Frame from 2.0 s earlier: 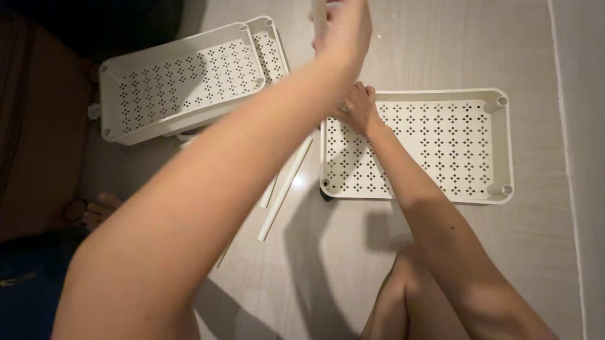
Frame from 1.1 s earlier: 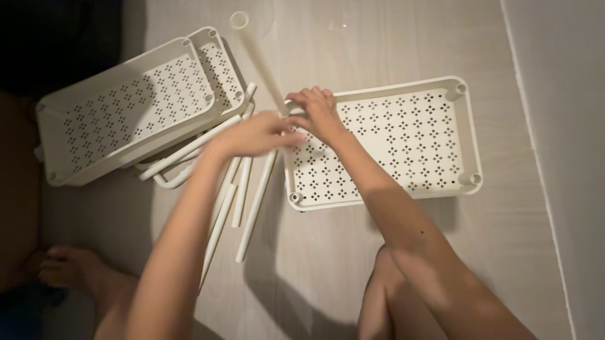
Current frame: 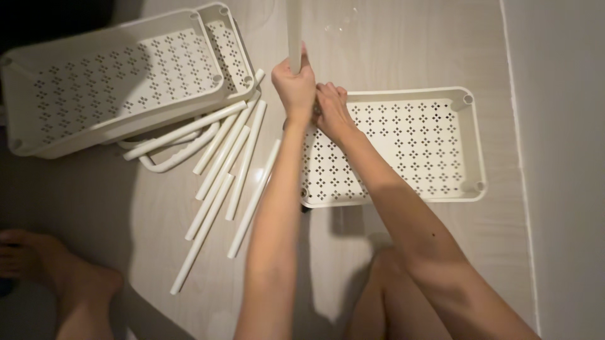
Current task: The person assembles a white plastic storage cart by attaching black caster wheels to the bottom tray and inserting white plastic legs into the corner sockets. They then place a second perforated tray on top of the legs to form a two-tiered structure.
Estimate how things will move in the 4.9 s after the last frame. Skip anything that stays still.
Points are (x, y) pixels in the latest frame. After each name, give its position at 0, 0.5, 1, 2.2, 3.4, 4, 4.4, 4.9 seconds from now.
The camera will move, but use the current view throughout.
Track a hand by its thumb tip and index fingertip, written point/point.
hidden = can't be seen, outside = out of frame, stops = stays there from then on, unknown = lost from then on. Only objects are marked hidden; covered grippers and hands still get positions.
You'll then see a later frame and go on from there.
white perforated tray with caster wheels: (392, 147) (392, 147) (392, 147) (392, 147) (392, 147) (392, 147) (369, 154) (328, 171)
white plastic tube leg: (295, 52) (290, 54) (298, 50) (296, 48) (258, 93) stops
white plastic tube leg: (184, 130) (184, 130) (184, 130) (184, 130) (193, 126) (217, 102) (345, 115) (424, 100)
left hand: (307, 50)/(307, 72) (300, 71)/(301, 84) (306, 67)/(304, 83) (302, 69)/(304, 80) (197, 124)/(195, 117) (225, 119)/(217, 122) (379, 141)/(362, 140) (431, 117)/(424, 112)
right hand: (308, 114)/(309, 98) (308, 114)/(306, 100) (305, 109)/(305, 91) (310, 106)/(307, 92) (221, 137)/(198, 113) (294, 117)/(285, 104) (436, 123)/(446, 109) (410, 137)/(415, 125)

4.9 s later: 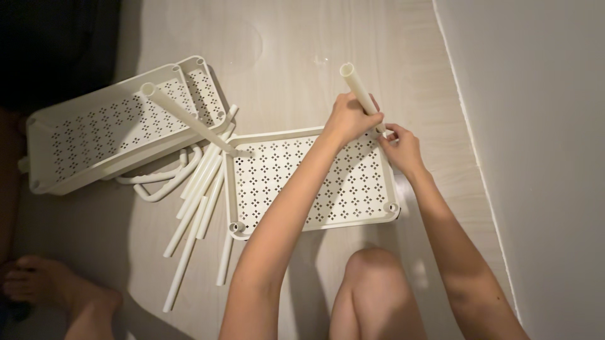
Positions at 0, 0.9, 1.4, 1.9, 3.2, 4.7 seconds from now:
white perforated tray with caster wheels: (312, 181) (305, 182) (300, 178) (303, 181) (308, 169) (321, 147)
white plastic tube leg: (365, 100) (411, 79) (402, 77) (405, 78) (416, 74) (379, 70)
white plastic tube leg: (227, 247) (227, 247) (227, 247) (227, 247) (227, 247) (217, 200)
left hand: (380, 115)/(374, 111) (434, 88)/(414, 98) (427, 83)/(407, 98) (429, 85)/(409, 99) (401, 99)/(399, 93) (244, 205)/(230, 194)
right hand: (380, 139)/(384, 127) (374, 127)/(375, 118) (369, 130)/(370, 119) (368, 132)/(371, 118) (378, 125)/(378, 113) (253, 196)/(254, 170)

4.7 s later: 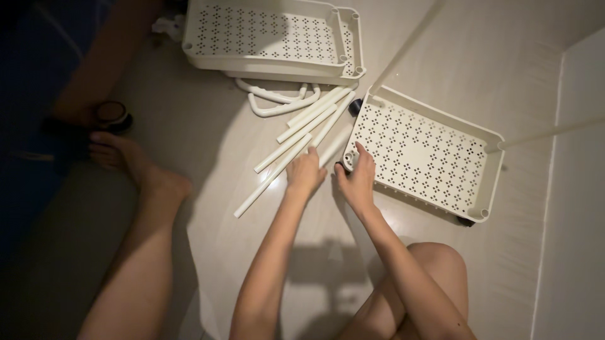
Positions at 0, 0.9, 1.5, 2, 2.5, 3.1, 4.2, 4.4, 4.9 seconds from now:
white perforated tray with caster wheels: (423, 156) (445, 151) (446, 152) (449, 153) (445, 152) stops
white plastic tube leg: (331, 151) (394, 96) (418, 114) (405, 124) (405, 123) (404, 118) (405, 129) stops
white plastic tube leg: (331, 123) (331, 123) (331, 123) (331, 123) (331, 123) (331, 123) (314, 117) (304, 117) (489, 118)
left hand: (320, 168)/(312, 151) (393, 106)/(380, 128) (406, 131)/(383, 145) (395, 154)/(376, 156) (393, 145)/(376, 153) (390, 138)/(376, 148) (311, 137)/(305, 131) (312, 131)/(307, 132) (472, 152)/(438, 160)
right hand: (340, 165)/(357, 143) (356, 158)/(363, 152) (356, 160)/(363, 159) (355, 156)/(368, 152) (360, 157)/(366, 155) (359, 159)/(366, 159) (310, 146)/(327, 131) (316, 130)/(314, 126) (495, 177)/(492, 162)

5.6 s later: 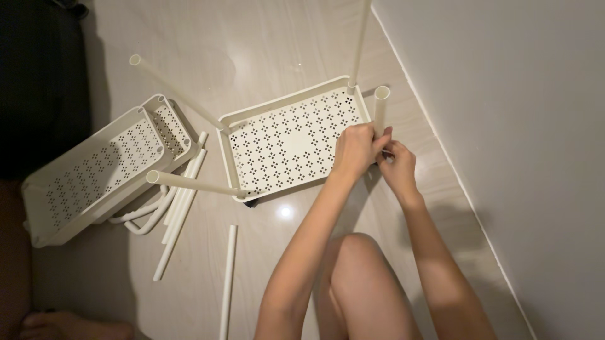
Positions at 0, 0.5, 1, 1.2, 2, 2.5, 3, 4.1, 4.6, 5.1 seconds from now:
white perforated tray with caster wheels: (297, 141) (294, 139) (291, 141) (295, 146) (288, 135) (289, 137) (289, 137) (290, 133) (278, 137) (285, 127)
white plastic tube leg: (379, 125) (390, 128) (397, 122) (404, 122) (387, 126) (388, 124) (393, 125) (395, 125) (397, 118) (393, 117)
left hand: (390, 133)/(375, 140) (396, 143)/(381, 140) (414, 112)/(408, 125) (421, 114)/(415, 125) (428, 112)/(410, 125) (429, 106)/(408, 122) (425, 103)/(409, 121) (446, 77)/(435, 100) (379, 112)/(363, 101) (250, 162)/(249, 164)
right hand: (377, 151)/(379, 143) (377, 153)/(377, 149) (375, 155)/(380, 149) (379, 149)/(383, 145) (358, 168)/(363, 149) (353, 169)/(359, 148) (351, 166)/(358, 145) (354, 165)/(367, 152) (364, 146)/(394, 122) (381, 125)/(388, 110)

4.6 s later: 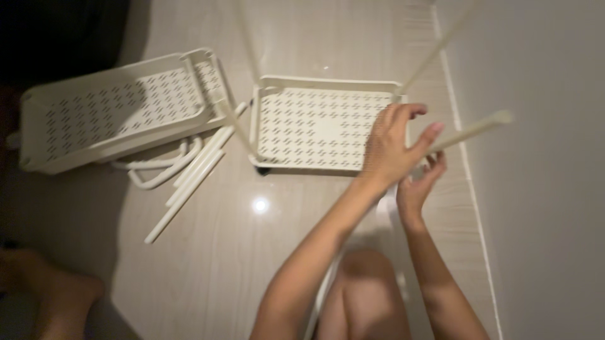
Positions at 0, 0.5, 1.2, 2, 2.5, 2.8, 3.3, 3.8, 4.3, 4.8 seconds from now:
white perforated tray with caster wheels: (327, 127) (323, 123) (312, 138) stops
white perforated tray: (113, 111) (113, 111) (113, 111) (102, 98) (153, 27) (300, 27) (339, 30) (315, 38) stops
white plastic tube leg: (454, 140) (436, 142) (400, 146) (400, 146) (400, 146) (400, 146) (397, 136) stops
left hand: (439, 129)/(421, 115) (297, 142)/(295, 143) (174, 120)/(159, 102) (131, 114)/(115, 87) (231, 51)/(214, 19) (347, 72)/(339, 58) (373, 108)/(373, 99) (345, 113)/(344, 104) stops
right hand: (395, 163)/(432, 148) (415, 148)/(427, 136) (208, 158)/(196, 121) (171, 84)/(161, 51) (308, 34)/(314, 3) (465, 92)/(501, 58) (421, 114)/(420, 107) (419, 114)/(420, 102) (421, 113)/(422, 98) (454, 110)/(413, 96)

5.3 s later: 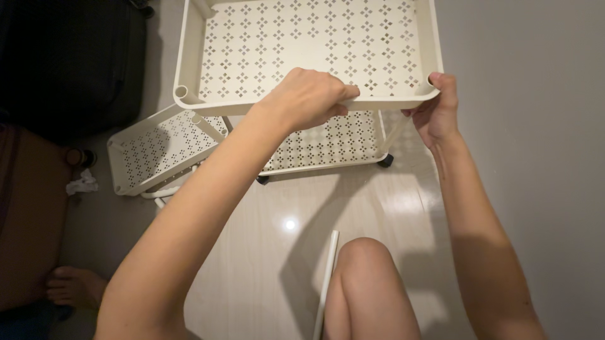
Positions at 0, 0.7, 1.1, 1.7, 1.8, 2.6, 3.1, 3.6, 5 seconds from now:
white perforated tray with caster wheels: (326, 144) (326, 144) (319, 147) (316, 137) (320, 143) (299, 152) (284, 157) stops
white perforated tray: (308, 49) (304, 53) (300, 56) (317, 38) (318, 32) (279, 48) (263, 52) (255, 52) (252, 59)
white plastic tube leg: (397, 129) (391, 134) (387, 134) (354, 146) (341, 148) (336, 131) (324, 135) (318, 135) (317, 147)
left hand: (342, 112)/(337, 102) (337, 118)/(329, 110) (327, 119)/(324, 115) (341, 87)/(337, 78) (385, 73)/(363, 65) (322, 107)/(312, 101) (297, 107)/(324, 78) (295, 111)/(314, 88) (198, 126)/(223, 127)
right hand: (437, 72)/(413, 75) (426, 88)/(405, 86) (418, 93)/(398, 90) (360, 118)/(354, 112) (351, 118)/(347, 111) (340, 106)/(360, 70) (322, 113)/(315, 99) (317, 126)/(306, 115) (323, 106)/(308, 110)

